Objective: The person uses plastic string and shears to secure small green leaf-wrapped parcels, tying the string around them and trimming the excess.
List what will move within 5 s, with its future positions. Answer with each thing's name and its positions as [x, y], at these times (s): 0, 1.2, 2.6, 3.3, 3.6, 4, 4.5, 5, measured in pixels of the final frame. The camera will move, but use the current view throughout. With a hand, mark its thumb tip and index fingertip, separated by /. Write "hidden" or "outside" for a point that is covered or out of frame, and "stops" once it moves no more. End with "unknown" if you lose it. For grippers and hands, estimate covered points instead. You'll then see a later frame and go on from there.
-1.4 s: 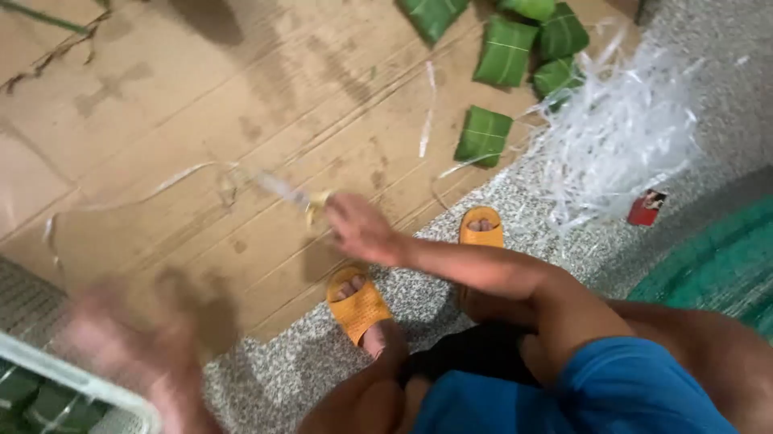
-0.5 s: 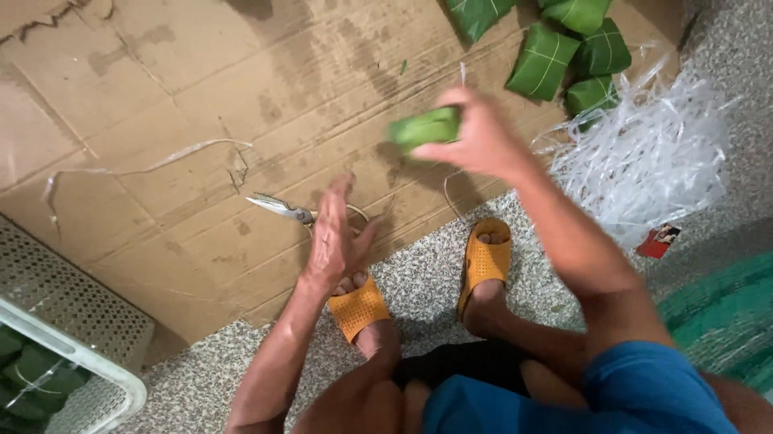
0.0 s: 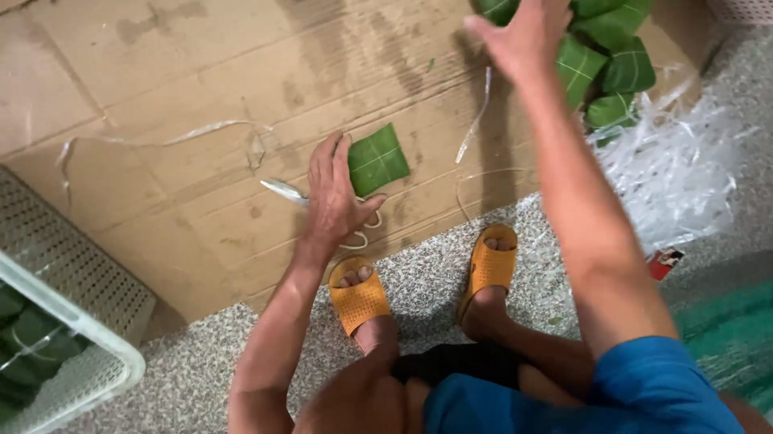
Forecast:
green leaf-wrapped parcel: [377, 160] [355, 166] hidden hidden hidden hidden hidden hidden
green leaf-wrapped parcel: [496, 10] [376, 206] [368, 158] stops
long clear plastic string scrap: [163, 142] [163, 142] [163, 142] [205, 195] [187, 200] [160, 207] stops
short clear plastic string scrap: [477, 118] [477, 118] [371, 95] [251, 164] [236, 198] [218, 240] stops
long white plastic tying string: [461, 187] [461, 187] [461, 187] [455, 188] [452, 189] [448, 190] [458, 191] [480, 194]
left hand: [385, 197]/[349, 135] [362, 195]/[386, 202] [157, 172]/[130, 144] [225, 227]/[227, 226] [146, 255]/[85, 262] [367, 241]/[378, 221] [412, 230]/[423, 211] [384, 243]/[390, 232]
right hand: [467, 20]/outside [388, 227]/[368, 172] [380, 104]/[382, 102] [272, 198]/[266, 172] [406, 183]/[390, 159] [454, 180]/[452, 169] [536, 135]/[535, 151] [619, 179]/[624, 161]

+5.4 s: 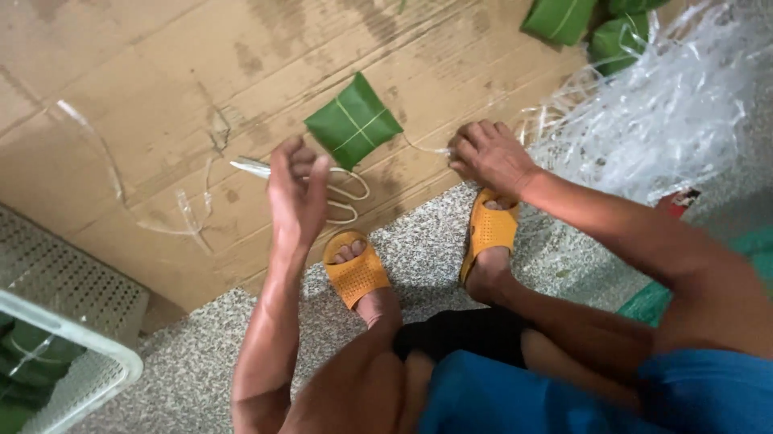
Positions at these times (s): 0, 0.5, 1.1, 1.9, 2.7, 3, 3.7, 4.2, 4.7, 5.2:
green leaf-wrapped parcel: hidden hidden [354, 162] [336, 187] [306, 153] [325, 182] [350, 117] [381, 112] [373, 113] [376, 108]
green leaf-wrapped parcel: [353, 121] [345, 124] [339, 134] [354, 217] [323, 169] [346, 200] [317, 135] [371, 140] [367, 139] [371, 133]
long white plastic tying string: [435, 149] [357, 102] [352, 82] [335, 154] [339, 214] [304, 161] [293, 125] [294, 104] [288, 65] [275, 63]
left hand: [328, 159]/[301, 139] [333, 143]/[313, 135] [350, 153]/[314, 133] [350, 233]/[340, 170] [330, 179]/[294, 139] [360, 222]/[326, 165] [292, 127]/[303, 120] [329, 112]/[338, 106] [302, 72]/[308, 78] [296, 65]/[297, 76]
right hand: [453, 166]/[457, 144] [366, 118]/[373, 117] [366, 135]/[365, 119] [336, 201]/[324, 181] [368, 244]/[366, 235] [331, 178]/[345, 169] [335, 195]/[346, 139] [366, 172]/[383, 106] [365, 156]/[383, 102] [368, 152]/[392, 85]

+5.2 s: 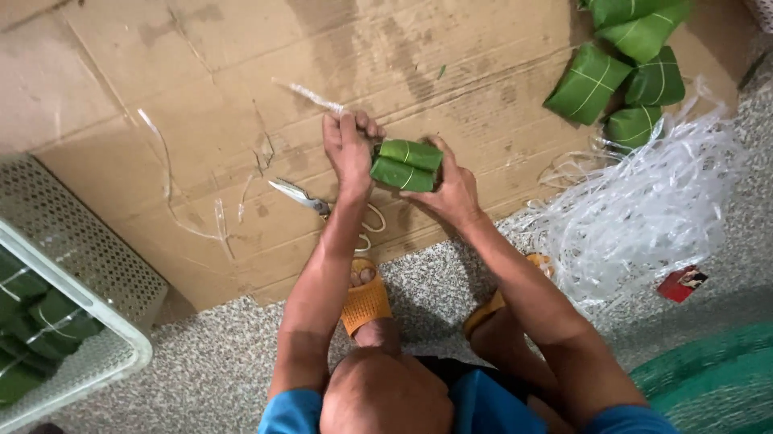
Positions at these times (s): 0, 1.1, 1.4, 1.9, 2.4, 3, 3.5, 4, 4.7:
green leaf-wrapped parcel: [411, 154] [369, 144] [373, 131] [360, 150] hidden hidden hidden hidden hidden
green leaf-wrapped parcel: [402, 175] [370, 164] [367, 153] [368, 163] [361, 165] [350, 157] [361, 171] [356, 168] [353, 167]
long white plastic tying string: [332, 107] [372, 162] [369, 153] [377, 161] [367, 163] [347, 180] [393, 141] [383, 135] [373, 145]
left hand: [347, 110]/[346, 118] [309, 112]/[321, 122] [304, 101]/[312, 114] [311, 141]/[303, 137] [363, 173]/[364, 170] [364, 184]/[360, 177] [357, 176]/[361, 171] [355, 173]/[362, 167] [355, 176]/[357, 187]
right hand: [396, 192]/[427, 136] [400, 152]/[394, 145] [390, 178]/[392, 171] [387, 163]/[403, 180] [376, 177]/[388, 187] [344, 181]/[365, 193] [552, 83]/[590, 17] [363, 170]/[374, 165] [374, 157]/[367, 162]

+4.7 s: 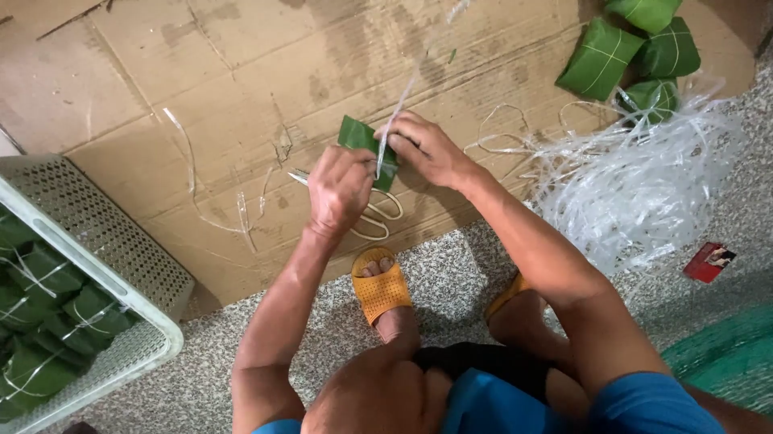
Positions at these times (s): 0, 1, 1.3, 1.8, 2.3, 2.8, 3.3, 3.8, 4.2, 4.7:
long white plastic tying string: [389, 127] [373, 124] [371, 120] [385, 119] [402, 120] [375, 157] [374, 152] [378, 150] [379, 158] [380, 162]
left hand: [371, 159]/[373, 170] [351, 155]/[345, 161] [352, 155]/[345, 158] [370, 152]/[361, 147] [379, 158]/[374, 152] [368, 158]/[365, 154] [370, 157]/[367, 156] [371, 155]/[371, 152] [371, 163]/[364, 160] [377, 170]/[374, 170]
right hand: [390, 139]/[383, 144] [386, 159]/[393, 176] [386, 148]/[396, 156] [383, 158]/[389, 160] [386, 150]/[391, 157] [379, 158]/[375, 151] [376, 158]/[385, 155] [382, 154]/[384, 152] [381, 164]/[387, 165] [381, 169]/[387, 167]

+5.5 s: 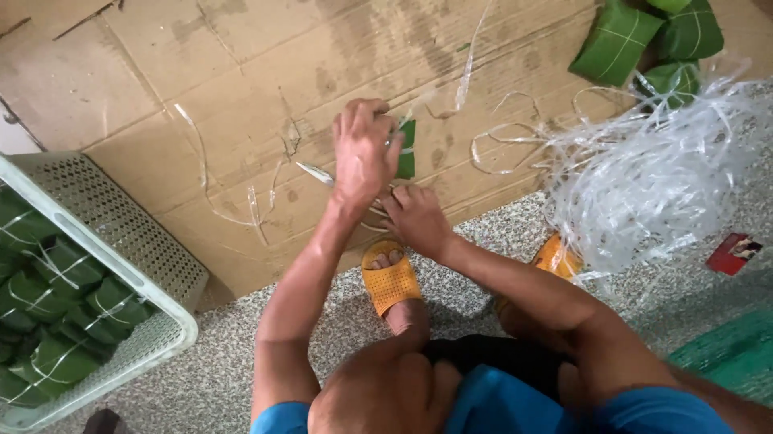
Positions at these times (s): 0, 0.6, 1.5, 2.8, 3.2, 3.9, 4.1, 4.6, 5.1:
yellow-handled metal shears: [367, 203] [482, 206] [479, 248] [449, 205] [442, 202] [435, 211] [430, 209] [424, 207] [418, 189]
green leaf-wrapped parcel: [399, 147] [399, 147] [399, 147] [399, 147] [387, 136] [382, 137] [388, 133] stops
long white plastic tying string: [405, 121] [387, 115] [349, 118] [399, 97] stops
left hand: [400, 136]/[393, 129] [382, 119]/[378, 125] [287, 217]/[271, 230] [391, 171]/[396, 130] [393, 165]/[405, 155] [393, 164]/[390, 153] [391, 145]/[388, 151] [394, 142]/[386, 148] [394, 153]/[385, 157]
right hand: [381, 219]/[387, 197] [500, 246]/[497, 210] [471, 268]/[475, 242] [450, 233]/[430, 220] [441, 233]/[422, 217] [434, 236]/[420, 225] [424, 244]/[419, 218] [417, 238]/[408, 219] [414, 212]/[401, 217]

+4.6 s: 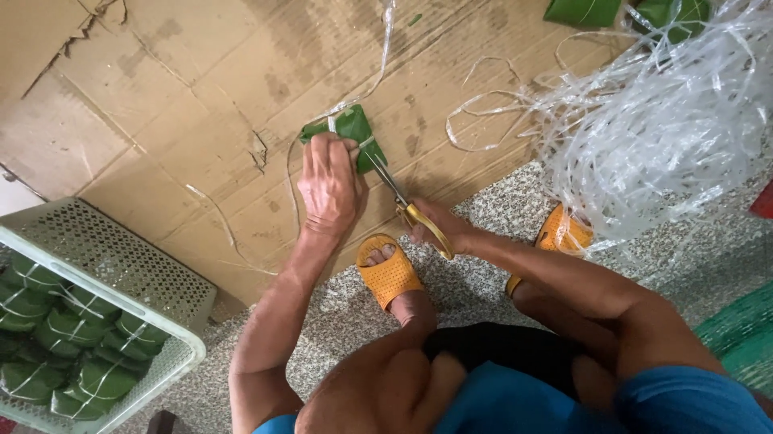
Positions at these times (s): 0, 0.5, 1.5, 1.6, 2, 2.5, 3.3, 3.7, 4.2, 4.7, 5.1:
yellow-handled metal shears: [406, 204] [388, 191] [401, 129] [414, 124] [399, 121] [404, 116] [399, 129] [395, 138] [406, 180] [409, 175] [386, 124]
green leaf-wrapped parcel: hidden hidden hidden hidden hidden hidden hidden hidden hidden [362, 131] [346, 126]
green leaf-wrapped parcel: [343, 140] [345, 143] [350, 149] [350, 148] [346, 149] [347, 149] [344, 143] [347, 143] [336, 139] [365, 149] [352, 143]
left hand: [356, 146]/[353, 151] [359, 157]/[353, 160] [369, 174]/[322, 143] [370, 173]/[325, 142] [371, 182]/[339, 157] [376, 172]/[327, 145] [354, 154]/[367, 139] [363, 183]/[368, 166] [340, 157]/[338, 153] [346, 140]/[336, 113] [343, 167]/[339, 136]
right hand: [408, 234]/[399, 213] [393, 212]/[386, 216] [367, 162]/[389, 151] [374, 154]/[407, 133] [366, 156]/[395, 136] [369, 151]/[391, 135] [371, 162]/[392, 139] [373, 170]/[390, 140] [381, 210]/[392, 190] [380, 204]/[402, 193] [353, 159]/[388, 136]

